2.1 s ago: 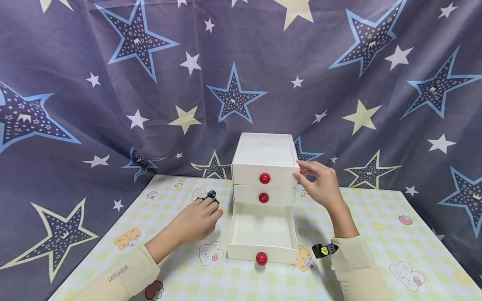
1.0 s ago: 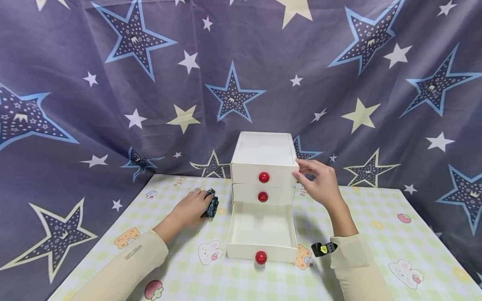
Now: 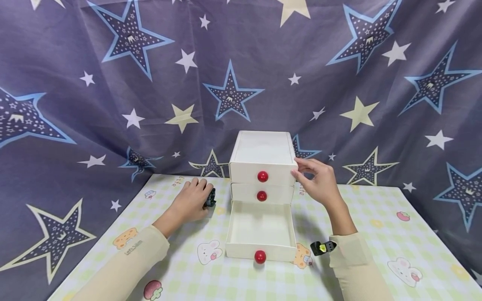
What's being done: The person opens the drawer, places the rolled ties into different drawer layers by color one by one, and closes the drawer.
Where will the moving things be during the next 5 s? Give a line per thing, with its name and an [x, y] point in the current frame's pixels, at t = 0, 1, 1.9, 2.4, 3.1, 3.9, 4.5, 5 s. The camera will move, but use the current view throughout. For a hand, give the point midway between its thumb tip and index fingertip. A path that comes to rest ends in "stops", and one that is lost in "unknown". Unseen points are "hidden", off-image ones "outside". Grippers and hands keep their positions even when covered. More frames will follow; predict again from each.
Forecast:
rolled dark blue patterned tie: [209, 197] [213, 191] [243, 204] [257, 215] [259, 221] stops
left hand: [202, 198] [206, 191] [234, 203] [247, 212] [252, 219] [256, 218] [259, 221] [259, 221]

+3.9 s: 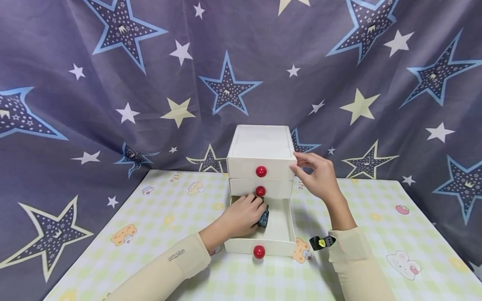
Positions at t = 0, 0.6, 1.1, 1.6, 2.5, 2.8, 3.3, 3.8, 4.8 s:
left hand: [255, 214] [258, 217] [258, 217] [257, 211] [262, 243] [262, 251] [261, 256] [256, 256] [257, 253]

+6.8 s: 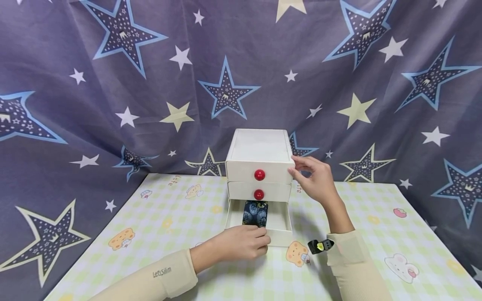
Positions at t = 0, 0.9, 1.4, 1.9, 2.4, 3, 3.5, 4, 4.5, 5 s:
rolled dark blue patterned tie: [255, 213] [256, 211] [255, 209] [255, 208] [255, 206] [255, 205] [255, 203] hidden hidden hidden
white drawer with red knob: [259, 226] [259, 223] [259, 221] [258, 219] [258, 217] [259, 216] [259, 214] [259, 213] stops
left hand: [256, 241] [256, 237] [256, 235] [255, 230] [254, 227] [255, 225] [254, 221] stops

